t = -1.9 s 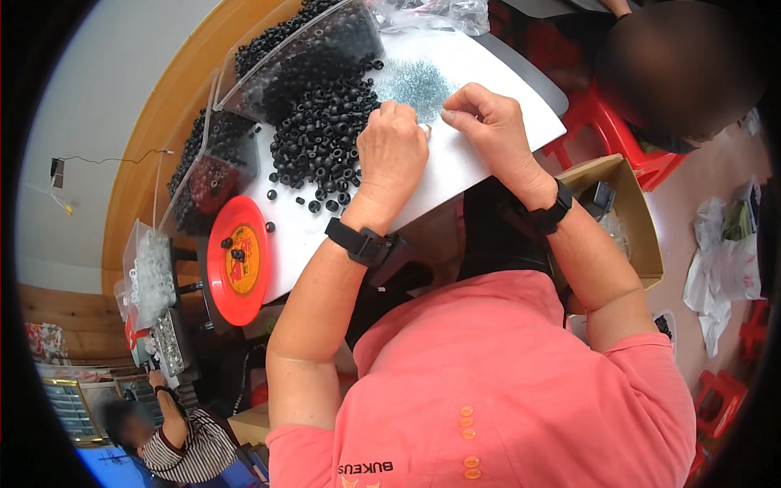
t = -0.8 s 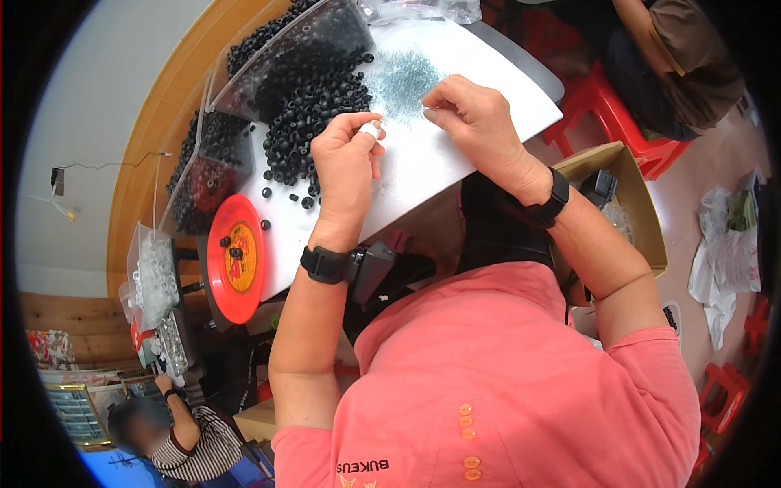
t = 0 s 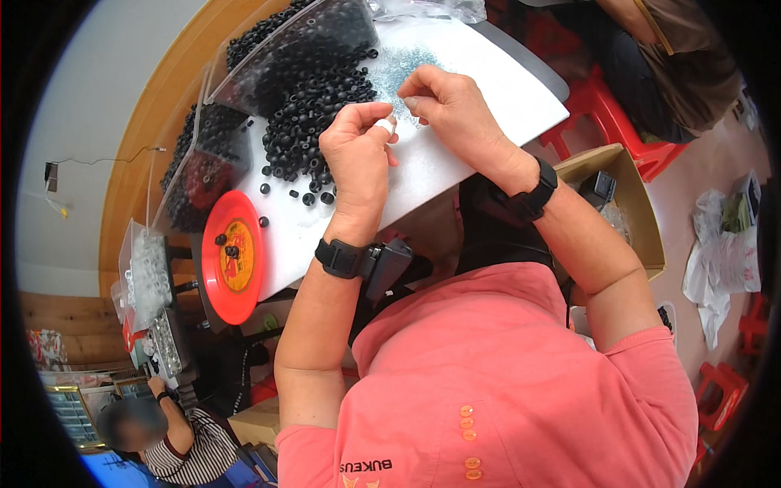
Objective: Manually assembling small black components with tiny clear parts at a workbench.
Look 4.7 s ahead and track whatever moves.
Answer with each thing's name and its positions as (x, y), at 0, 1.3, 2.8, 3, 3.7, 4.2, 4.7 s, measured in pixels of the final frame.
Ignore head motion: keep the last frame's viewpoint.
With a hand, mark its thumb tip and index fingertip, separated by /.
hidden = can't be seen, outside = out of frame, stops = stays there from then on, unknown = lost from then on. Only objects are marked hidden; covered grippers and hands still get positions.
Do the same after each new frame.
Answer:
round black bead: hidden hidden hidden hidden (365, 141) (386, 145) (409, 149)
tiny silvery spring: (400, 99) (380, 110) (383, 120) (381, 121) (416, 117) (421, 117) (416, 135)
left hand: (387, 121)/(392, 107) (369, 112)/(369, 93) (367, 122)/(372, 108) (362, 125)/(364, 108) (351, 143)/(353, 133) (394, 156)/(401, 139) (411, 158)/(412, 142)
right hand: (409, 97)/(407, 96) (392, 116)/(392, 112) (393, 126)/(392, 124) (388, 125)/(383, 125) (426, 118)/(423, 120) (431, 120)/(428, 120) (425, 137)/(423, 134)

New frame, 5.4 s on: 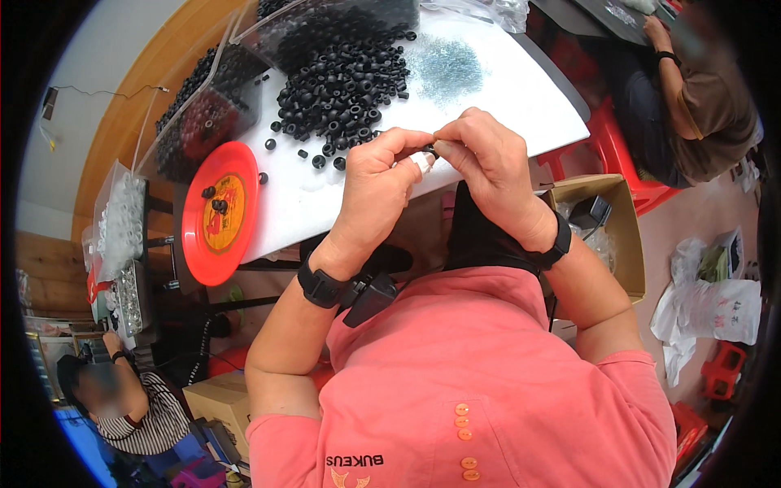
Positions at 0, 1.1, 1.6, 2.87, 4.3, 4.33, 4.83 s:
round black bead: (430, 150) (320, 166) (324, 167) (337, 155) (374, 169) (374, 169) (381, 172)
left hand: (426, 159)/(435, 142) (314, 172)/(320, 154) (317, 174)/(324, 155) (336, 164)/(338, 145) (369, 176)/(377, 157) (369, 175)/(377, 157) (375, 177)/(384, 160)
right hand: (440, 146)/(449, 141) (384, 164)/(382, 161) (382, 170)/(372, 161) (425, 135)/(436, 129) (431, 127)/(428, 124) (431, 127)/(427, 125) (426, 137)/(423, 131)

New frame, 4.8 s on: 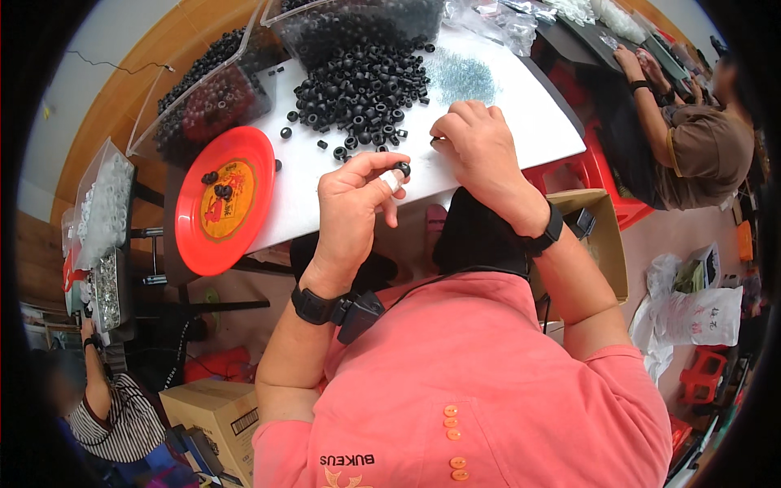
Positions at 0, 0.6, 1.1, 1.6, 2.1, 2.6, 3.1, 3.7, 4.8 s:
round black bead: (402, 168) (410, 169) (409, 171) (409, 171) (404, 172) (408, 177) (408, 175) (423, 177) (221, 168)
small black cylindrical insert: (436, 140) (415, 155) (411, 159) (412, 163) (410, 162) hidden hidden hidden hidden
left hand: (396, 173)/(404, 157) (403, 172)/(407, 156) (405, 175)/(409, 161) (405, 175)/(407, 162) (404, 175)/(406, 165) (408, 178)/(412, 169) (408, 174)/(412, 165) (423, 178)/(430, 181) (220, 174)/(223, 158)
right hand: (442, 140)/(441, 135) (421, 159)/(424, 149) (420, 162)/(420, 155) (419, 166)/(419, 160) (416, 165)/(420, 160) (417, 182)/(427, 167) (421, 189)/(427, 175) (428, 189)/(437, 173) (484, 122)/(487, 115)

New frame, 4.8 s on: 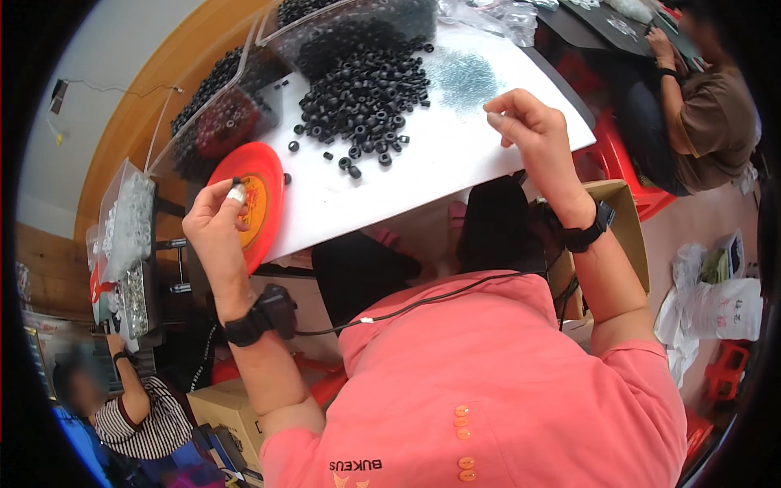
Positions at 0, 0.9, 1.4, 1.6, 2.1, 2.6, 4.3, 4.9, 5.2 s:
round black bead: (384, 159) (384, 159) (384, 159) (389, 161) (399, 167) (401, 174) (391, 174) (406, 162) (406, 163)
tiny silvery spring: hidden hidden hidden hidden (412, 155) (401, 168) hidden hidden hidden
right hand: (487, 121)/(489, 113) (458, 123)/(456, 120) (467, 133)/(461, 132) (466, 142)/(458, 142) (422, 158)/(422, 154) (413, 168)/(409, 161) (449, 137)/(450, 135) stops

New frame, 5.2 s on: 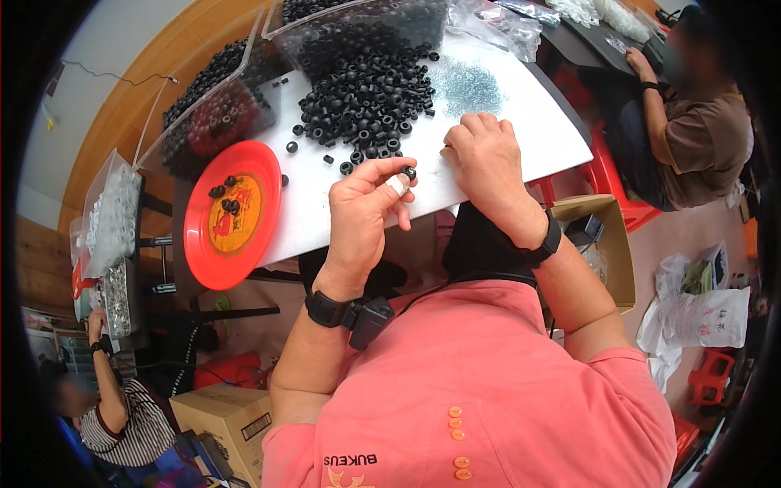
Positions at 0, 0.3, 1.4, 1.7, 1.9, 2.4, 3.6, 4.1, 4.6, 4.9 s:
round black bead: (409, 172) (408, 173) (408, 176) (411, 177) (411, 179) (410, 177) (422, 178) (423, 191) (311, 178) (252, 175)
small black cylindrical insert: (447, 146) (422, 154) (412, 168) (415, 169) (415, 169) (412, 169) hidden hidden hidden hidden
right hand: (448, 149)/(454, 145) (425, 160)/(431, 152) (420, 171)/(417, 164) (423, 171)/(417, 167) (421, 171)/(415, 169) (420, 176)/(416, 170) (424, 189)/(435, 177) (418, 202)/(429, 195) (487, 125)/(481, 118) (476, 141)/(471, 136)

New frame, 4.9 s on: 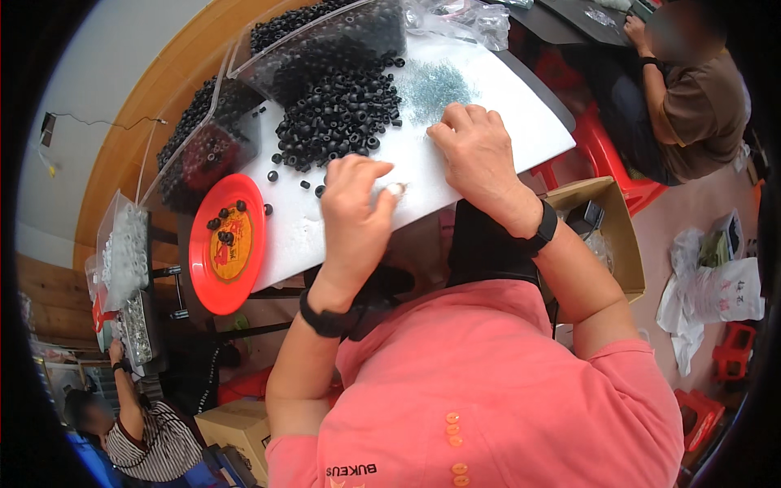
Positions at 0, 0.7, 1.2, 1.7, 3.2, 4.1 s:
round black bead: (329, 200) (329, 200) (329, 200) (331, 205) (330, 217) (358, 200)
tiny silvery spring: hidden (426, 146) (401, 162) (403, 170) hidden hidden
left hand: (384, 185)/(388, 169) (421, 150)/(420, 149) (324, 206)/(319, 203) (332, 206)/(325, 205) (326, 220)/(337, 203) (355, 201)/(364, 183)
right hand: (450, 143)/(444, 138) (437, 150)/(433, 140) (406, 174)/(406, 166) (410, 176)/(411, 169) (381, 165)/(388, 162) (410, 163)/(409, 161)

